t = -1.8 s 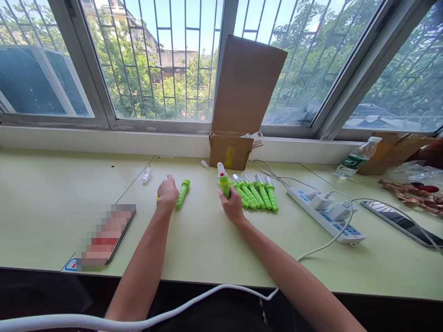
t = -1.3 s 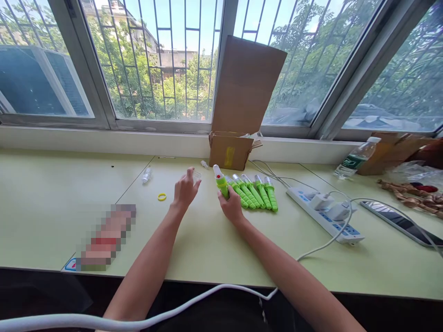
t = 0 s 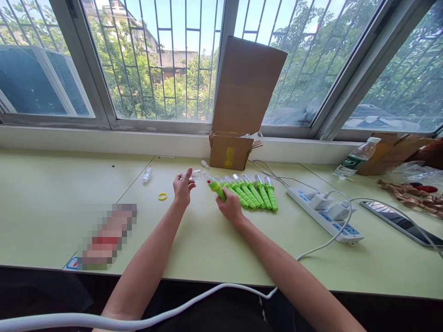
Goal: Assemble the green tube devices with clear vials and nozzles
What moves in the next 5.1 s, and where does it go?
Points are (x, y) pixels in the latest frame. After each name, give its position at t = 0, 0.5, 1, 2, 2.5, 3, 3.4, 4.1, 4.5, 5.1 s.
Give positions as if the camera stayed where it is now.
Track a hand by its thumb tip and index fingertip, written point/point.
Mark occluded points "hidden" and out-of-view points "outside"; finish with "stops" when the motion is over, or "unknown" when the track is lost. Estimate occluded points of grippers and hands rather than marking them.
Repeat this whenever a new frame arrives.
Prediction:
clear plastic nozzle: (195, 174) (194, 174) (196, 176) (201, 182) (199, 185) (196, 188) stops
left hand: (191, 170)/(186, 175) (189, 170)/(186, 174) (192, 170)/(189, 172) (208, 183)/(203, 182) (205, 183)/(201, 184) (203, 184)/(200, 183) (205, 187)/(202, 186) (205, 188)/(203, 186) (203, 185)/(201, 187) (202, 184)/(200, 186)
right hand: (218, 197)/(222, 199) (217, 198)/(219, 199) (218, 198)/(217, 198) (220, 198)/(219, 194) (217, 197)/(217, 189) (216, 197)/(217, 189) (220, 198)/(221, 194) (219, 198)/(219, 194) (218, 199)/(218, 193) (220, 199)/(220, 195)

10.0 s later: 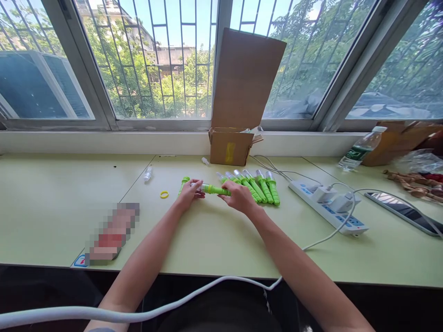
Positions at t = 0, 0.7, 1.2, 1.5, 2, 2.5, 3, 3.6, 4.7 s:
left hand: (203, 181)/(202, 184) (202, 181)/(201, 184) (203, 181)/(201, 184) (204, 182)/(201, 185) (203, 180)/(201, 183) (202, 179)/(199, 187) (201, 182)/(197, 187) (197, 186)/(194, 190) (200, 179)/(198, 182)
right hand: (220, 195)/(222, 191) (217, 194)/(220, 194) (217, 193)/(220, 197) (217, 193)/(224, 204) (217, 193)/(218, 192) (222, 190)/(218, 184) (219, 194)/(217, 189) (216, 198)/(214, 194) (211, 197)/(213, 192)

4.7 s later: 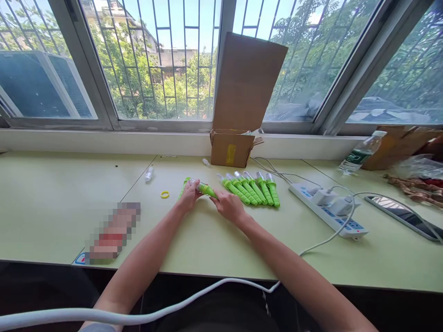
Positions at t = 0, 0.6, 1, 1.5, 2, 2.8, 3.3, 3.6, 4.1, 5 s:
left hand: (201, 179)/(199, 183) (201, 180)/(198, 184) (202, 179)/(200, 183) (200, 178)/(195, 181) (200, 181)/(190, 179) (201, 181)/(193, 175) (201, 180)/(192, 177) (203, 182)/(195, 178) (202, 184)/(198, 177) (201, 182)/(190, 182)
right hand: (212, 198)/(213, 193) (210, 197)/(211, 203) (213, 194)/(211, 201) (213, 196)/(213, 188) (207, 202)/(209, 199) (209, 195)/(205, 203) (209, 200)/(211, 197) (209, 203)/(214, 204) (205, 213)/(215, 211) (220, 199)/(217, 200)

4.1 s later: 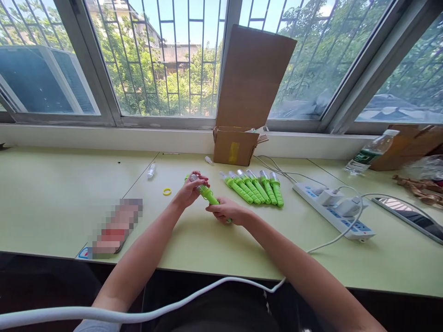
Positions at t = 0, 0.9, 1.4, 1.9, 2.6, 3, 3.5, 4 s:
left hand: (205, 181)/(201, 175) (204, 180)/(193, 179) (206, 180)/(197, 177) (207, 179)/(200, 175) (203, 174)/(197, 174) (204, 178)/(197, 173) (206, 177)/(200, 174) (206, 175)/(201, 174)
right hand: (208, 211)/(217, 210) (222, 197)/(219, 198) (216, 205)/(215, 205) (208, 208)/(214, 209) (213, 199)/(217, 200) (214, 203)/(214, 205) (208, 208)/(213, 209) (210, 205)/(214, 208)

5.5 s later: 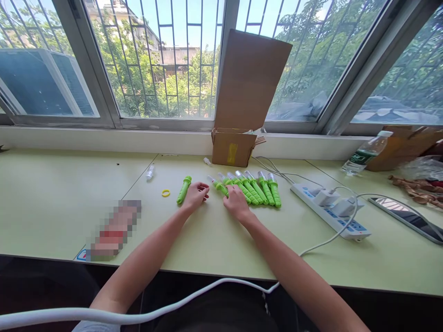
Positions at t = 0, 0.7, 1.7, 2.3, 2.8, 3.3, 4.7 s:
empty green tube device: (184, 190) (184, 190) (184, 190) (184, 190) (184, 190) (184, 190) (188, 180)
left hand: (212, 189)/(209, 189) (213, 187)/(211, 191) (217, 193)/(209, 197) (221, 194)/(208, 199) (235, 212)/(220, 211) (228, 203)/(225, 203) (192, 186)/(190, 182)

